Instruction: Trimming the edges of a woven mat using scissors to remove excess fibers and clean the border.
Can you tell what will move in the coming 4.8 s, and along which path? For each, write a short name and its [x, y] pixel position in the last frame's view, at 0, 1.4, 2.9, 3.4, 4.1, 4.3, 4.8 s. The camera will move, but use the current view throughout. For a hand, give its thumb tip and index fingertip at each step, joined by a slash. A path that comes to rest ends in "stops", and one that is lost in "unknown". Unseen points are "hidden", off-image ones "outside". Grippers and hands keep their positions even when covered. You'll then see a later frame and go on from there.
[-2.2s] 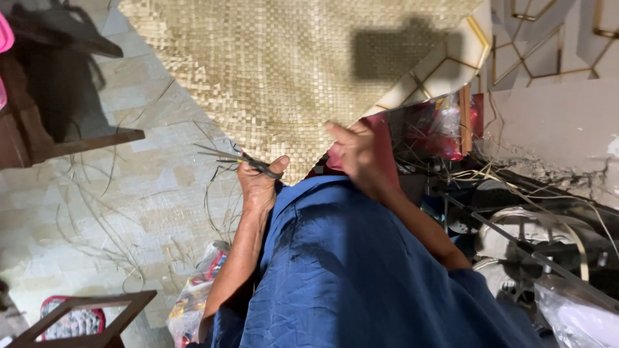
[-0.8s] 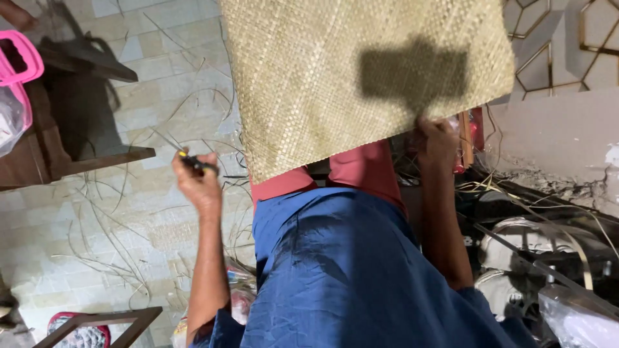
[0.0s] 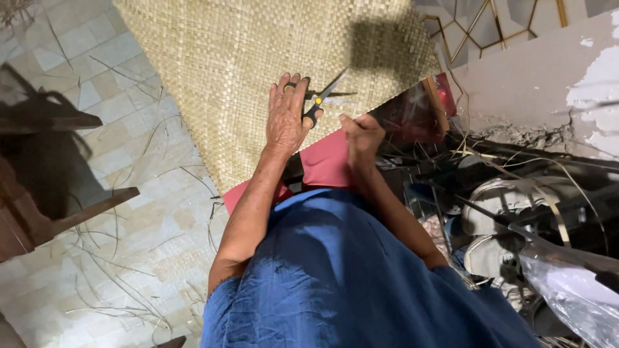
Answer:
woven straw mat: [285, 63] [306, 45] [269, 58] [256, 60] [266, 46] [271, 42] [265, 52]
black-handled scissors with yellow pivot: [318, 100] [333, 116] [266, 114] [232, 109] [245, 103] stops
left hand: [324, 113]/[307, 79] [333, 124]/[329, 105] [268, 123]/[246, 99] [251, 117]/[217, 98] [254, 114]/[225, 88] [254, 110]/[229, 85] [258, 108]/[224, 88]
right hand: [341, 117]/[351, 123] [424, 125]/[431, 129] [306, 60]/[320, 20] [257, 98]/[249, 84] outside outside [298, 119]/[297, 86]

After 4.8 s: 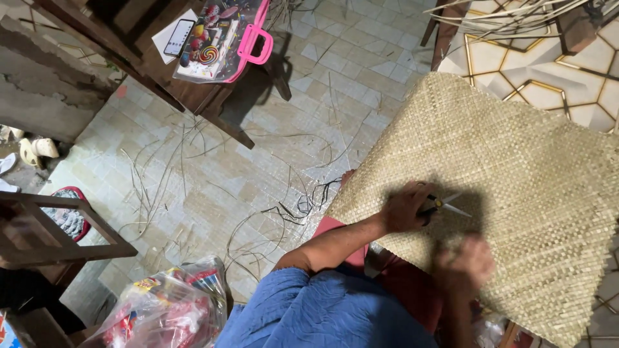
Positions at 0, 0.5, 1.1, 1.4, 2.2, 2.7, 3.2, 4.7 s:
woven straw mat: [484, 198] [487, 191] [496, 183] [503, 176] [501, 183] [499, 187] [500, 182] [504, 175]
left hand: [436, 214]/[437, 185] [434, 217]/[433, 194] [442, 208]/[439, 177] [443, 209]/[439, 179] [447, 206]/[446, 179] [450, 207]/[448, 180] [447, 204]/[449, 177] [428, 206]/[449, 177]
right hand: [445, 246]/[476, 232] [456, 232]/[474, 223] [501, 160]/[530, 150] [487, 153]/[511, 131] [480, 121]/[508, 106] [504, 135]/[549, 125] [511, 129]/[544, 120] [442, 101]/[454, 83]

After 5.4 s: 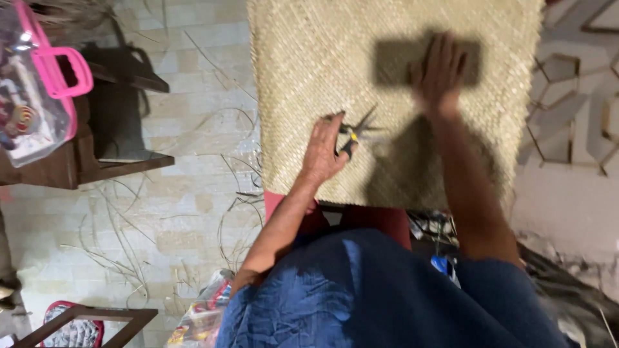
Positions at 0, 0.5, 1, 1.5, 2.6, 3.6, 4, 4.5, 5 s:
woven straw mat: [392, 89] [388, 111] [384, 116] [361, 115] [362, 123] [376, 109] [378, 100] [386, 113] [400, 118]
black-handled scissors with yellow pivot: [353, 136] [353, 139] [232, 206] [239, 192] [226, 154] [288, 136] [240, 137] [259, 173] [318, 183]
left hand: [353, 143]/[341, 113] [343, 149]/[342, 117] [256, 193]/[237, 195] [243, 181]/[252, 183] [251, 152]/[235, 155] [299, 152]/[279, 134] [270, 138]/[248, 139] [293, 181]/[266, 175] [329, 212]/[313, 182]
right hand: [411, 63]/[434, 35] [403, 144]/[420, 120] [339, 215]/[340, 171] [299, 189]/[295, 168] [319, 177]/[320, 159] [360, 175]/[358, 164] [318, 229]/[311, 224] [344, 226]/[340, 196] [362, 198]/[366, 195]

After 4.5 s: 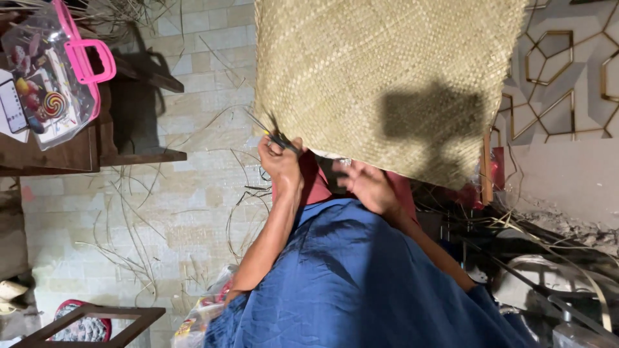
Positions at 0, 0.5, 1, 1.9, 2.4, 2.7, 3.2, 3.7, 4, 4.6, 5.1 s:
woven straw mat: [385, 70] [397, 69] [387, 73] [385, 75] [387, 75] [387, 77] [386, 76] [386, 79] [385, 80] [384, 82] [390, 78]
black-handled scissors with yellow pivot: [268, 132] [323, 132] [353, 106] [334, 126] [332, 142] [331, 141] [331, 143] [332, 143] [330, 143] [333, 142] [302, 138]
left hand: [300, 139]/[275, 135] [334, 159]/[318, 134] [355, 130]/[354, 99] [335, 153]/[326, 130] [314, 159]/[312, 147] [312, 158]/[312, 152] [312, 157]/[312, 158] [314, 159]/[314, 163] [313, 159]/[314, 161] [318, 159]/[316, 158] [320, 154]/[305, 141]
right hand: [349, 181]/[344, 153] [366, 156]/[370, 152] [362, 166]/[368, 147] [362, 179]/[376, 153] [355, 172]/[372, 141] [353, 168]/[372, 134] [353, 169]/[373, 134] [353, 170]/[372, 134] [354, 175]/[371, 145] [356, 173]/[368, 146] [360, 166]/[350, 162]

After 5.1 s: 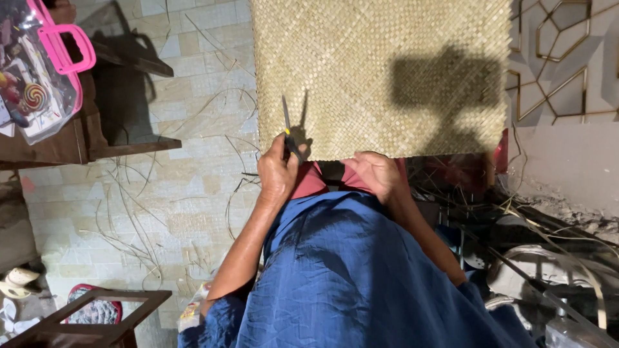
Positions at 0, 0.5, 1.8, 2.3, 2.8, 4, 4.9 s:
woven straw mat: [381, 63] [377, 52] [336, 37] [332, 22] [335, 30] [327, 13] [326, 16]
black-handled scissors with yellow pivot: [287, 131] [335, 141] [253, 127] [237, 85] [333, 106] [343, 101] [343, 99]
left hand: [307, 148]/[291, 135] [340, 149]/[327, 122] [276, 125]/[257, 122] [265, 96]/[245, 90] [339, 108]/[327, 85] [334, 120]/[326, 87] [334, 118]/[326, 85]
right hand: [349, 160]/[340, 154] [350, 135]/[342, 115] [327, 146]/[327, 138] [379, 144]/[376, 134] [349, 154]/[353, 148] outside outside

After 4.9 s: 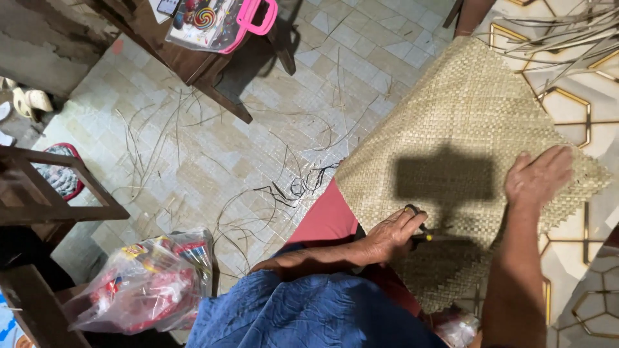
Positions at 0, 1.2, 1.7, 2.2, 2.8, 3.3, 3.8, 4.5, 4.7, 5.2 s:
woven straw mat: [464, 174] [455, 182] [458, 182] [463, 175] [467, 170] [473, 170] [470, 177] [464, 198] [453, 198] [460, 198]
black-handled scissors with yellow pivot: [427, 237] [417, 234] [423, 237] [418, 237] [419, 234] [423, 234] [425, 235] [411, 227] stops
left hand: [406, 241]/[424, 217] [404, 240]/[419, 215] [409, 239]/[424, 217] [406, 239]/[423, 215] [408, 239]/[424, 215] [410, 237]/[427, 214] [413, 241]/[425, 216] [423, 240]/[421, 215] stops
right hand: [526, 153]/[561, 146] [417, 244]/[447, 236] [502, 168]/[538, 166] [435, 190]/[462, 170] [495, 130]/[537, 118] [495, 121]/[540, 113] [493, 159]/[535, 154] [511, 220]/[542, 210] [475, 233]/[508, 220] [397, 274]/[434, 261]

